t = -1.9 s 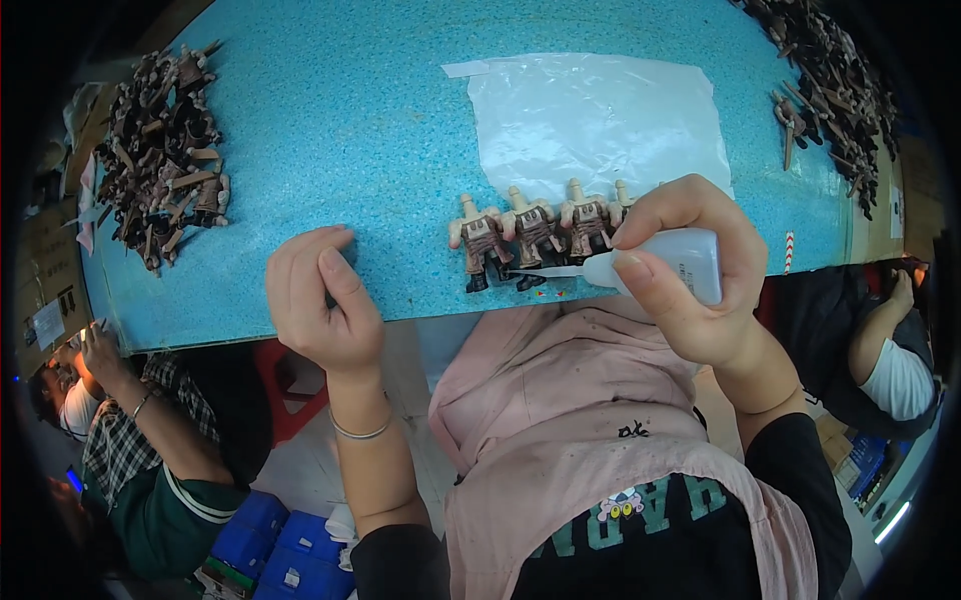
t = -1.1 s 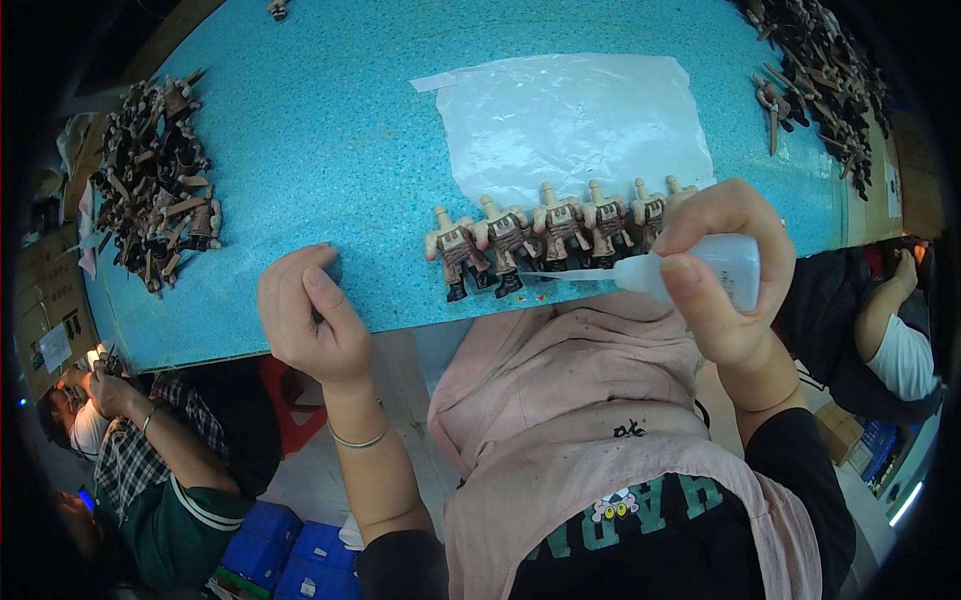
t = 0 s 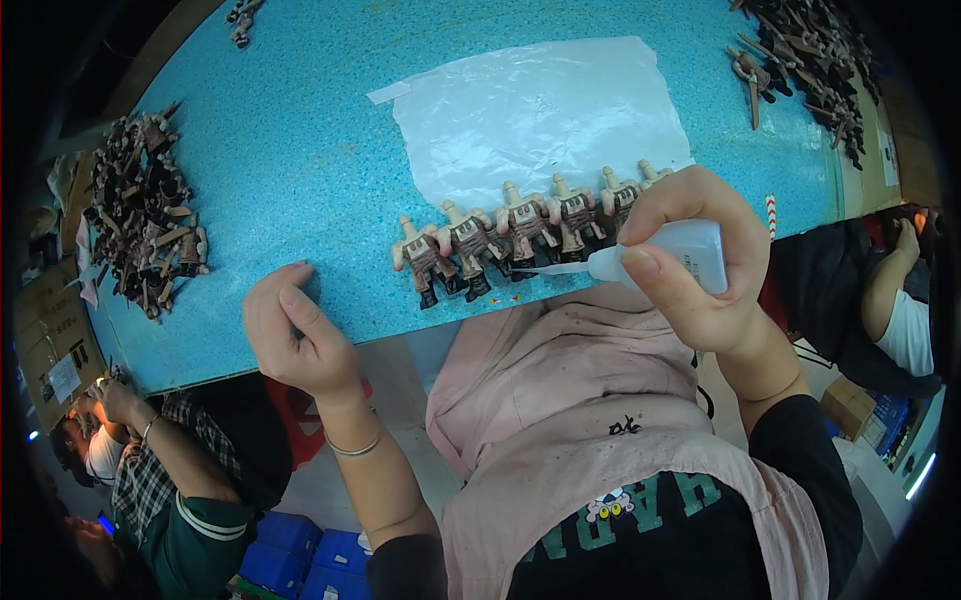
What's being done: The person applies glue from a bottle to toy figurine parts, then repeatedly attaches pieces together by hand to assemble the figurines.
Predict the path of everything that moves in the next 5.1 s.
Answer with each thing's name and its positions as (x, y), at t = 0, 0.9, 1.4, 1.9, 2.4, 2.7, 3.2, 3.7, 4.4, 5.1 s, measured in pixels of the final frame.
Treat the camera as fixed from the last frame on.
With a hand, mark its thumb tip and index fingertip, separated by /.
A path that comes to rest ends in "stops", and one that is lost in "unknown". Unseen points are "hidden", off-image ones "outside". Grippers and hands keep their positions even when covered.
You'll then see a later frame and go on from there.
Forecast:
white glue bottle: (676, 256) (732, 255) (722, 256) (723, 256) (738, 259) (775, 254) (757, 251) (754, 257) (789, 257) (787, 259)
right hand: (618, 257)/(628, 241) (684, 252)/(694, 237) (669, 256)/(680, 241) (668, 263)/(680, 244) (686, 262)/(696, 238) (732, 246)/(741, 234) (716, 241)/(727, 229) (710, 252)/(721, 238) (757, 242)/(765, 235) (755, 249)/(759, 236)

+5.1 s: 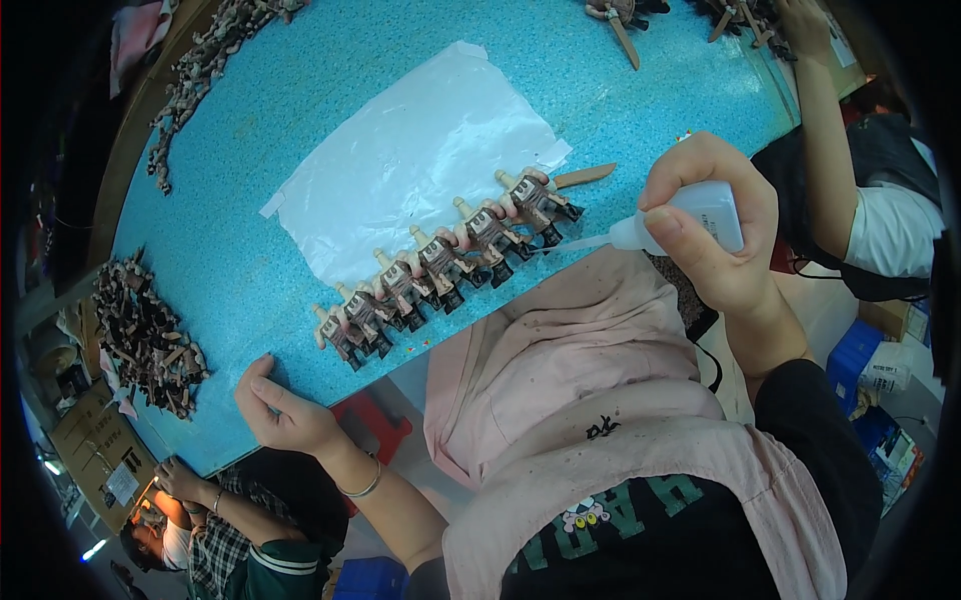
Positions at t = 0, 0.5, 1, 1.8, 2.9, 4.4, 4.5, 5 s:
white glue bottle: (692, 219) (748, 197) (741, 196) (553, 63) (498, 60) outside outside outside
right hand: (642, 224)/(646, 205) (704, 185)/(707, 169) (688, 189)/(695, 177) (525, 57)/(535, 53) (472, 74)/(488, 65) outside outside (234, 75)/(233, 45)

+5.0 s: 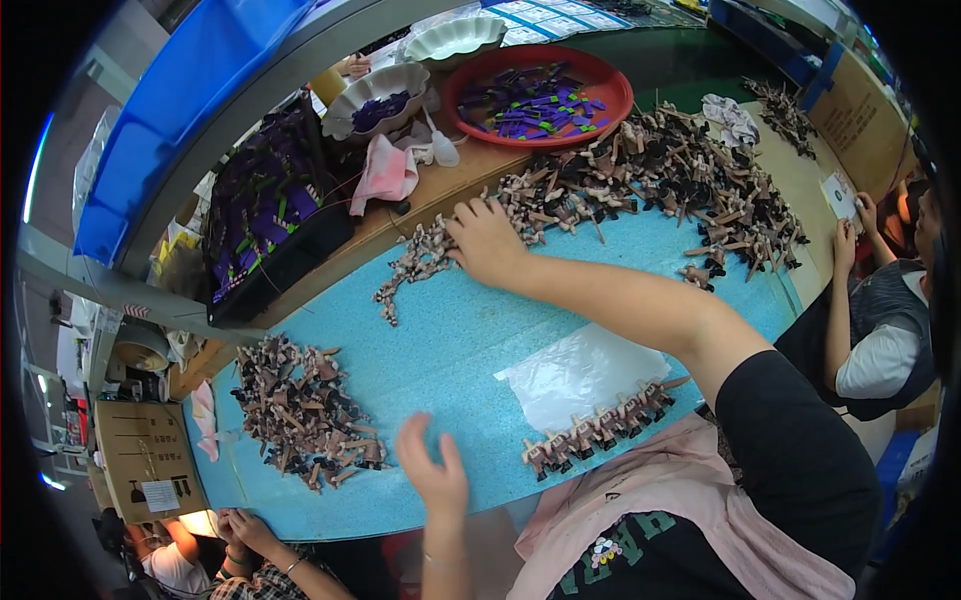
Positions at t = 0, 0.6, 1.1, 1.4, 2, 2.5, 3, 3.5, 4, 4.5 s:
headless warrior figurine with sword: (536, 457) (536, 457) (536, 457) (536, 457) (536, 457) (536, 457) (533, 453) (497, 464) (593, 493) (605, 477)
bunch of small beige figurine parts: (435, 247) (483, 254) (532, 274) (521, 284) (505, 295) stops
small beige figurine piece: hidden hidden hidden hidden (581, 288) (600, 353) (641, 329) (663, 355) (641, 456) (614, 490)
left hand: (444, 437)/(423, 418) (423, 250)/(398, 244) (500, 265)/(471, 241) (478, 383)/(453, 355) (540, 483)/(517, 444) (538, 484)/(520, 448) (534, 485)/(514, 447) (498, 487)/(480, 455) (591, 520)/(574, 480) (608, 504)/(595, 458)
right hand: (452, 257)/(454, 231) (545, 232)/(532, 225) (582, 275)/(576, 264) (594, 297)/(582, 289) (588, 296)/(573, 290) (600, 359)/(595, 348) (640, 333)/(629, 325) (670, 340)/(646, 343) (656, 460)/(639, 450) (633, 491)/(616, 478)

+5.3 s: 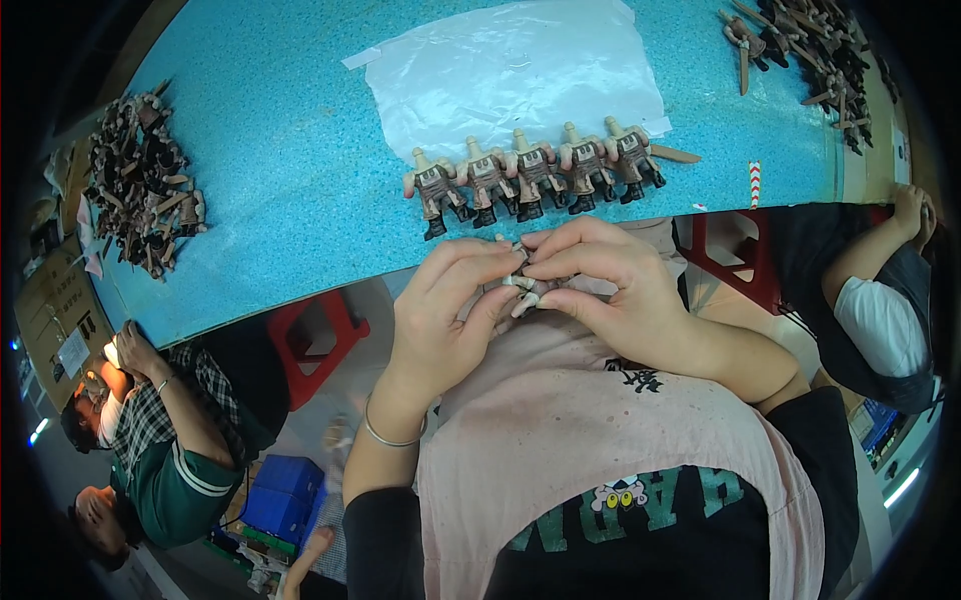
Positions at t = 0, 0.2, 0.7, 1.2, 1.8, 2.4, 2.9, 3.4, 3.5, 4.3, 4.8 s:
headless warrior figurine with sword: (515, 262) (515, 261) (539, 288) (549, 326) (560, 304) (536, 309) (538, 303) (413, 248) (360, 232) (202, 183) (202, 183)
headless warrior figurine with sword: (432, 186) (432, 186) (432, 186) (432, 186) (432, 186) (432, 186) (432, 186) (432, 186) (432, 186) (432, 186) (412, 201)
small beige figurine piece: (524, 292) (525, 291) (507, 313) (538, 348) (529, 311) (547, 327) (546, 321) (415, 290) (368, 265) hidden hidden
left hand: (512, 285)/(514, 258) (512, 284)/(513, 260) (493, 325)/(477, 292) (537, 327)/(534, 304) (549, 326)/(497, 278) (564, 372)/(554, 300) (568, 357)/(555, 286) (448, 303)/(419, 256) (409, 279)/(377, 237) (433, 240)/(417, 180) (426, 240)/(409, 180)
right hand: (549, 301)/(535, 276) (551, 299)/(538, 275) (571, 307)/(549, 308) (571, 315)/(579, 316) (562, 333)/(569, 295) (559, 346)/(529, 283) (561, 329)/(534, 284) (531, 246)/(484, 188) (530, 179)/(488, 128) outside outside

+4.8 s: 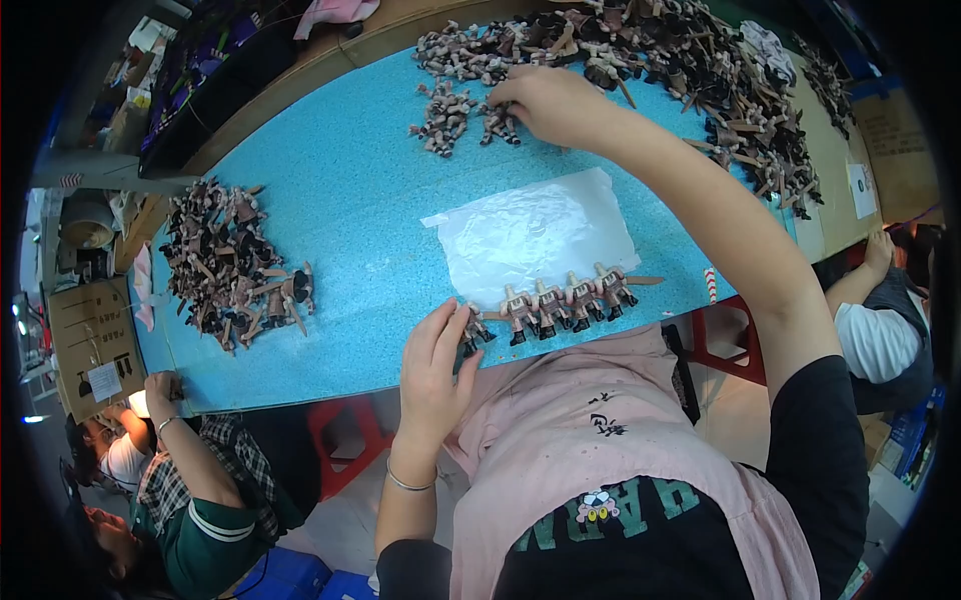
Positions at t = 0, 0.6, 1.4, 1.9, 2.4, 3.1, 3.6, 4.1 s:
headless warrior figurine with sword: (471, 325) (432, 334) (501, 368) (514, 377) (536, 371) stops
small beige figurine piece: hidden (495, 123) (570, 214) (573, 212) (560, 382) (543, 386) stops
left hand: (474, 354)/(466, 310) (439, 362)/(416, 321) (502, 400)/(486, 352) (513, 407)/(499, 360) (542, 403)/(525, 353) (549, 405)/(531, 354) stops
right hand: (517, 105)/(495, 97) (511, 105)/(484, 105) (572, 216)/(561, 206) (576, 220)/(568, 209) (578, 384)/(556, 371) (561, 397)/(547, 376) stops

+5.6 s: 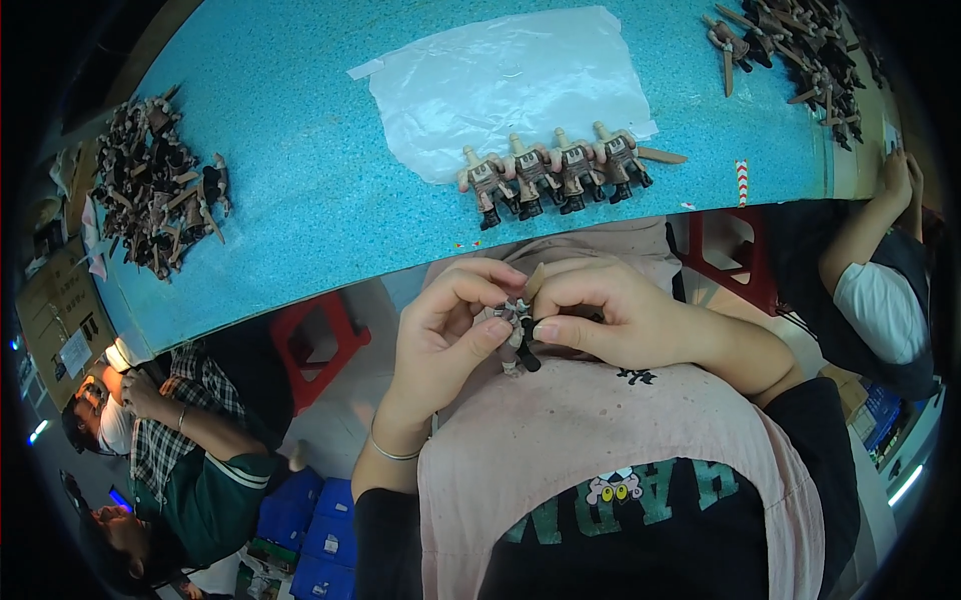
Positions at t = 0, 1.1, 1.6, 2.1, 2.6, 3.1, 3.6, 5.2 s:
headless warrior figurine with sword: (518, 324) (505, 306) (496, 303) (350, 243) (227, 202) hidden hidden hidden
headless warrior figurine with sword: (482, 180) (482, 180) (482, 180) (482, 180) (482, 180) (482, 180) (453, 189) (502, 253)
small beige figurine piece: (506, 342) (500, 330) (496, 323) (353, 269) hidden hidden hidden hidden
small beige figurine piece: hidden hidden hidden hidden hidden (547, 61) (579, 52) (508, 282)
left hand: (506, 330)/(502, 300) (525, 374)/(522, 301) (528, 350)/(519, 292) (392, 273)/(360, 243) (267, 216)/(236, 197) (464, 236)/(444, 168) (454, 227)/(440, 166) (496, 278)/(499, 246)
right hand: (537, 334)/(552, 333) (536, 331)/(503, 282) (534, 322)/(496, 279) outside outside (542, 69)/(537, 54) (567, 61)/(557, 55) (534, 292)/(517, 268)

